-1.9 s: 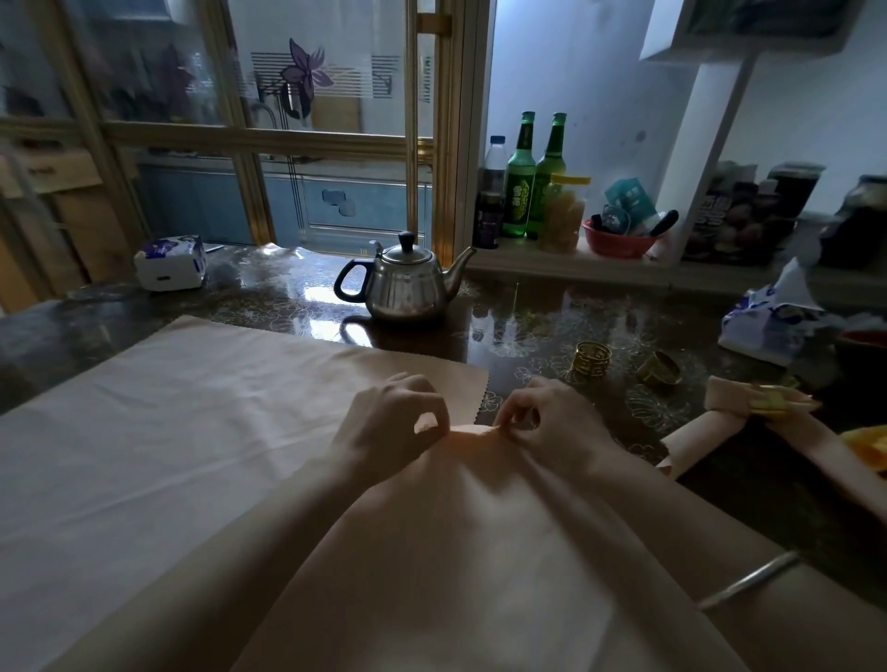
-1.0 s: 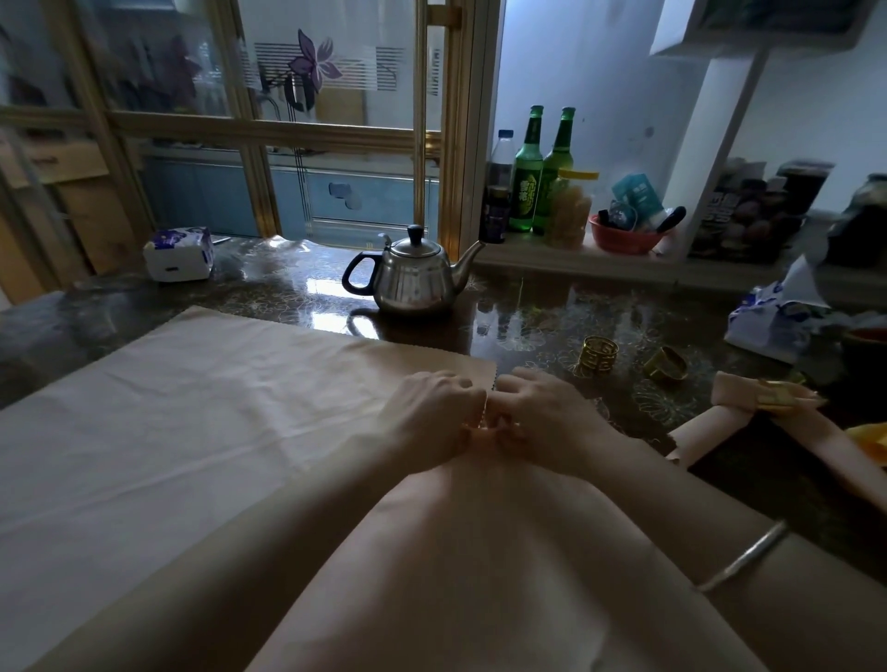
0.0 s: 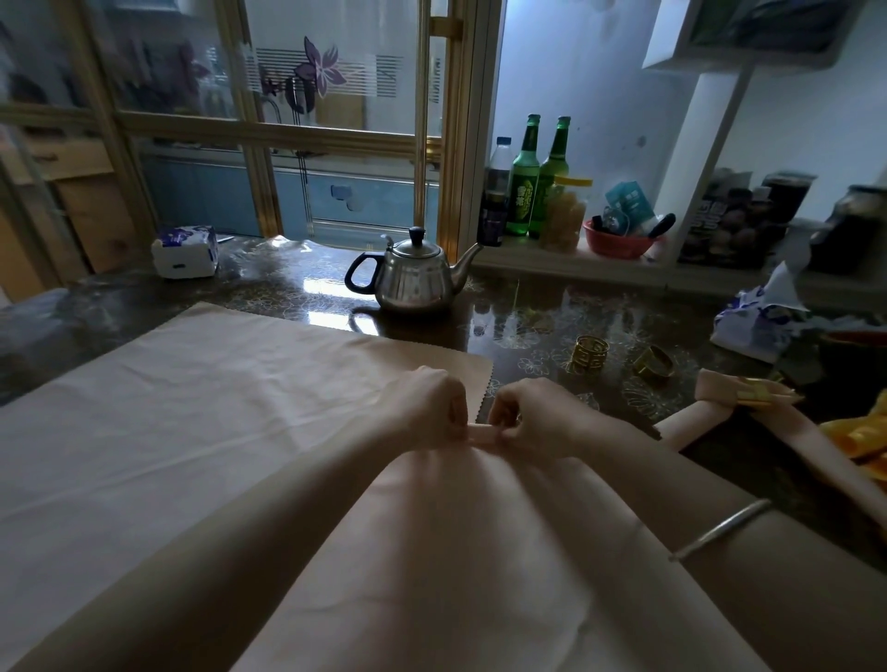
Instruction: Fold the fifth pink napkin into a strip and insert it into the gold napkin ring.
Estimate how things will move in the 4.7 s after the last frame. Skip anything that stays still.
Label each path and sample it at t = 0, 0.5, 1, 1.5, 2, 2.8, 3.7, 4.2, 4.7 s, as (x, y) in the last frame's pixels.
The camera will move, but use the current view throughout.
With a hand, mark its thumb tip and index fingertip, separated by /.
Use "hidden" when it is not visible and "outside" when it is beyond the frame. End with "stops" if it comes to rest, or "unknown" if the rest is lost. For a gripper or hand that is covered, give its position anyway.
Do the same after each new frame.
pink cloth napkin: (482, 547) (479, 562) (479, 568) (476, 585) (475, 588) (476, 596) (472, 606) (474, 602) (471, 622)
left hand: (464, 426)/(464, 422) (462, 439)/(473, 437) (457, 432)/(467, 430) (458, 452)/(457, 447) (456, 459)/(465, 447) (461, 464)/(459, 449) (449, 491)/(449, 477) (443, 500)/(440, 476) (441, 535)/(437, 525)
right hand: (492, 431)/(488, 425) (491, 447)/(497, 447) (503, 438)/(495, 437) (492, 457)/(501, 456) (497, 464)/(502, 456) (495, 467)/(492, 458) (503, 498)/(503, 493) (498, 502)/(491, 478) (500, 525)/(504, 522)

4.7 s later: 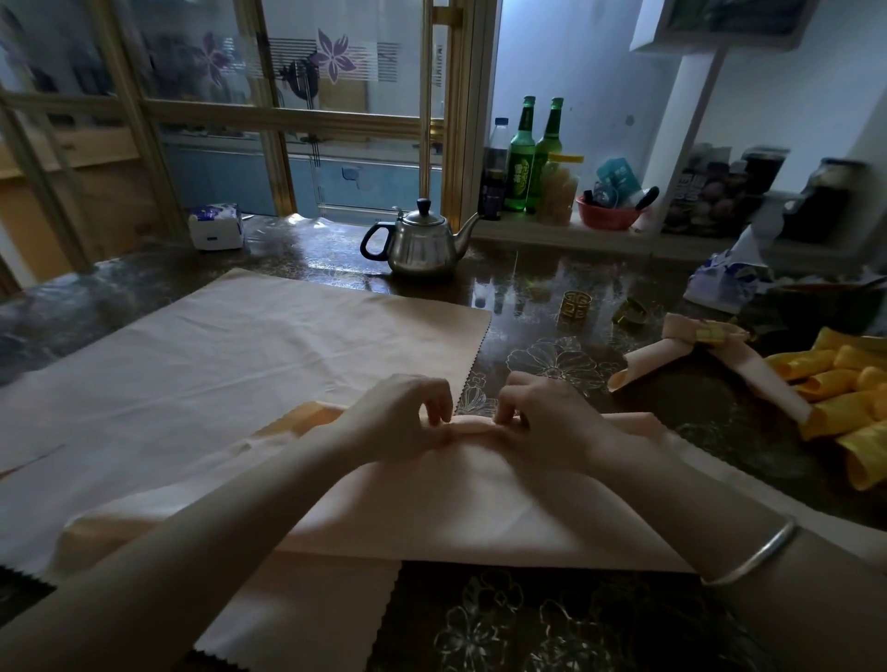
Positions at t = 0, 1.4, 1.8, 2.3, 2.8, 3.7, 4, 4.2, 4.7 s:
pink cloth napkin: (473, 488) (470, 494) (468, 504) (467, 510) (463, 514) (461, 523) (460, 538) (464, 538) (467, 554)
left hand: (449, 428)/(446, 419) (445, 432)/(447, 424) (440, 465)/(433, 459) (438, 459)/(437, 447) (424, 478)/(430, 472) (423, 510)/(420, 491) (425, 519)/(412, 519) (420, 521)/(430, 494) (423, 541)/(418, 530)
right hand: (495, 421)/(498, 420) (499, 428)/(493, 427) (495, 462)/(507, 462) (497, 469)/(495, 461) (492, 481)/(484, 460) (492, 505)/(492, 491) (499, 541)/(511, 530) (513, 534)/(511, 528) (511, 556)/(516, 536)

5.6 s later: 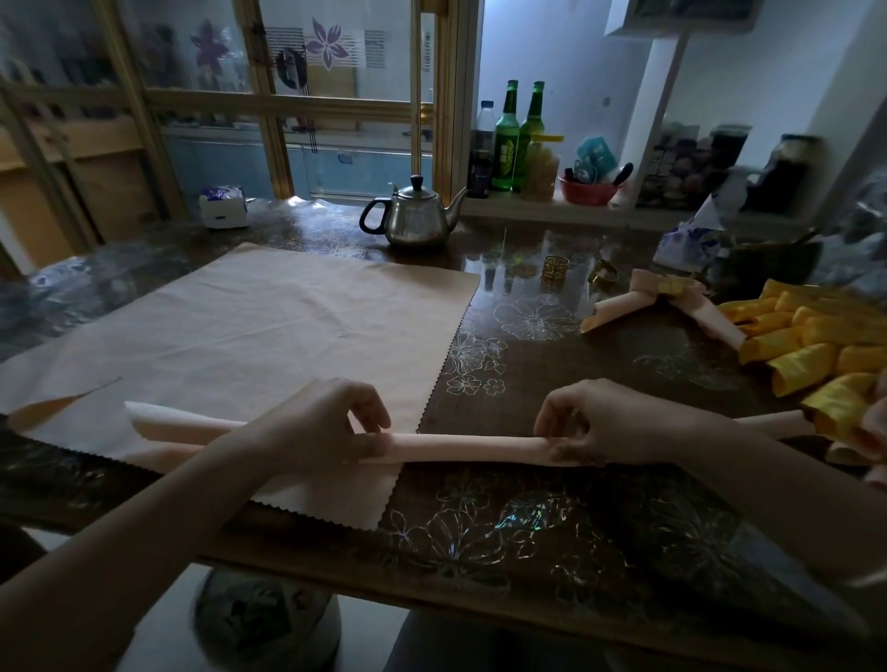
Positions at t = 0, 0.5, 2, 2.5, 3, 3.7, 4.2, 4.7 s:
pink cloth napkin: (464, 448) (462, 447) (502, 368) (514, 363) (526, 370) (536, 363) (537, 362) (554, 378)
gold napkin ring: (554, 267) (554, 267) (554, 267) (554, 267) (554, 267) (551, 268) (579, 274) (669, 363)
left hand: (388, 443)/(391, 427) (367, 437)/(375, 432) (497, 365)/(494, 355) (512, 356)/(468, 340) (525, 356)/(526, 355) (559, 363)/(525, 358) (561, 367)/(541, 345) (516, 391)/(522, 386)
right hand: (546, 454)/(536, 437) (547, 459)/(553, 447) (542, 340)/(542, 347) (547, 365)/(539, 348) (542, 386)/(536, 379) (555, 281)/(559, 259) (565, 272)/(575, 258) (660, 375)/(671, 332)

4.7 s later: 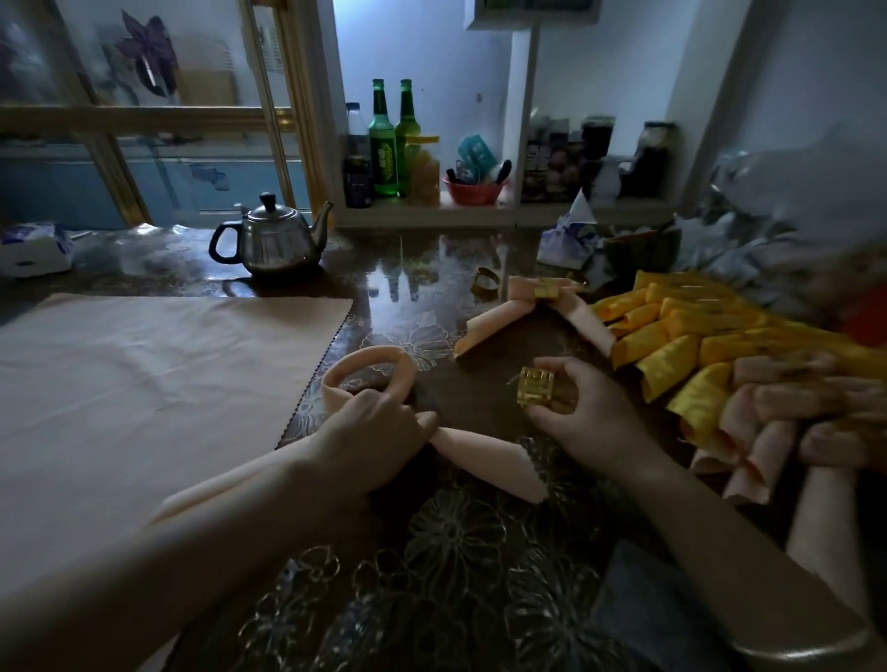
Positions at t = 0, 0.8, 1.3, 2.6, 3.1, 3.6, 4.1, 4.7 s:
pink cloth napkin: (416, 423) (421, 417) (395, 424) (368, 410) (391, 405) (393, 409) (387, 408) (381, 421)
gold napkin ring: (535, 387) (523, 443) (435, 425) (383, 420) (413, 406) (420, 403) (409, 405) (404, 414)
left hand: (374, 447)/(379, 440) (418, 410)/(411, 401) (410, 446)/(396, 381) unknown
right hand: (525, 404)/(534, 352) (511, 465)/(519, 408) (433, 434)/(434, 385) (383, 451)/(386, 402) (411, 431)/(423, 395) (411, 431)/(429, 390) (403, 435)/(402, 384) (405, 445)/(394, 388)

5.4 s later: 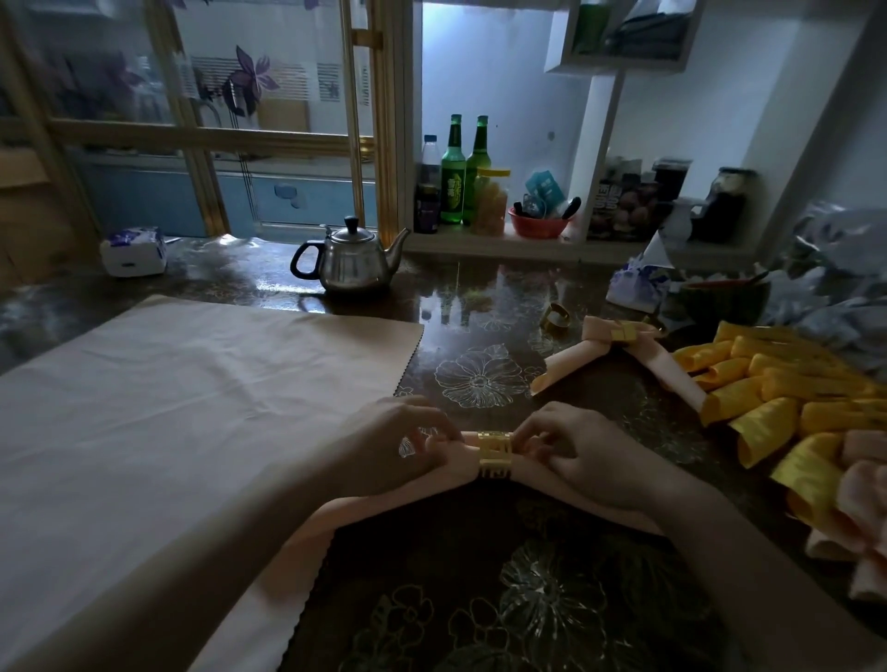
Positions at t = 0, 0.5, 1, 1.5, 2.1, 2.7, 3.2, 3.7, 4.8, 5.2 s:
pink cloth napkin: (471, 457) (465, 456) (465, 451) (465, 457) (473, 447) (472, 440) (471, 438) (470, 437) (483, 435) (485, 434)
gold napkin ring: (495, 456) (489, 453) (488, 450) (490, 456) (488, 442) (490, 435) (489, 430) (494, 433) (502, 428) (501, 424)
left hand: (445, 452)/(462, 441) (454, 447)/(447, 438) (448, 448)/(442, 439) (436, 475)/(409, 465) (475, 460)/(453, 464) (456, 445)/(461, 424) (470, 439)/(450, 437) (476, 430)/(460, 424) (485, 440)/(465, 403) (484, 437)/(470, 413)
right hand: (531, 453)/(508, 450) (523, 453)/(525, 447) (527, 449)/(530, 447) (514, 454)/(531, 445) (505, 441)/(530, 452) (509, 439)/(522, 451) (503, 442)/(508, 421) (487, 444)/(482, 404) (504, 441)/(508, 398) (505, 437)/(514, 414)

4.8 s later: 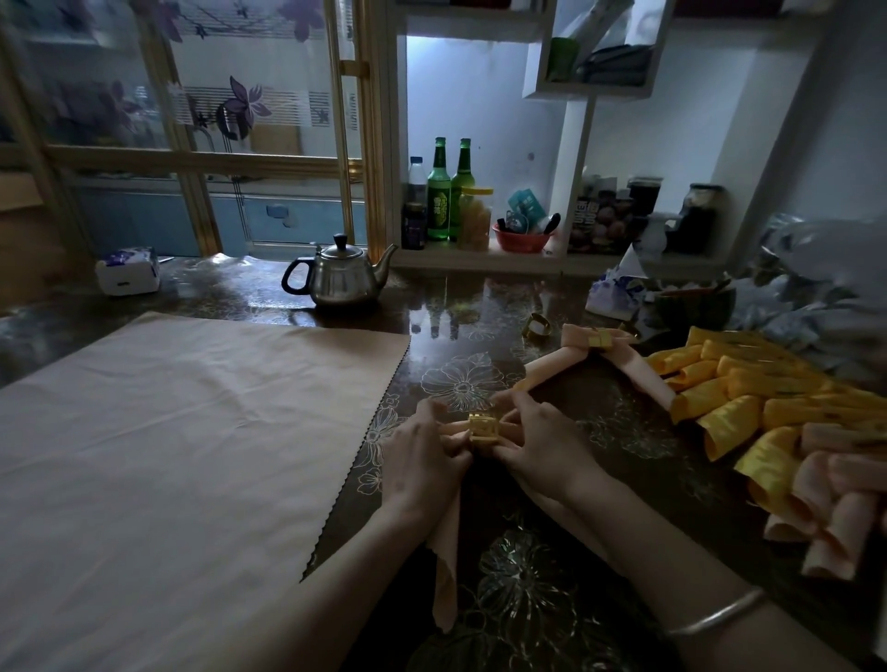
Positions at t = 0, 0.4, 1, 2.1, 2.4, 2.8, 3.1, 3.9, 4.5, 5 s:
pink cloth napkin: (466, 436) (467, 436) (470, 436) (513, 424) (562, 395) (590, 368) (590, 363) (583, 376) stops
gold napkin ring: (484, 430) (483, 426) (490, 431) (524, 421) (576, 392) (603, 364) (605, 363) (595, 376) stops
left hand: (467, 441)/(447, 406) (466, 438)/(453, 416) (466, 437)/(438, 396) (492, 428)/(467, 413) (550, 400)/(530, 388) (590, 367)/(588, 361) (595, 368)/(584, 356) (602, 339)/(573, 321) (593, 345)/(574, 330) (554, 337)/(556, 327)
right hand: (485, 441)/(488, 401) (486, 437)/(494, 416) (488, 454)/(493, 392) (544, 436)/(563, 410) (596, 403)/(612, 387) (625, 375)/(635, 359) (624, 366)/(639, 352) (617, 346)/(622, 343) (617, 345)/(617, 343) (612, 347)/(613, 348)

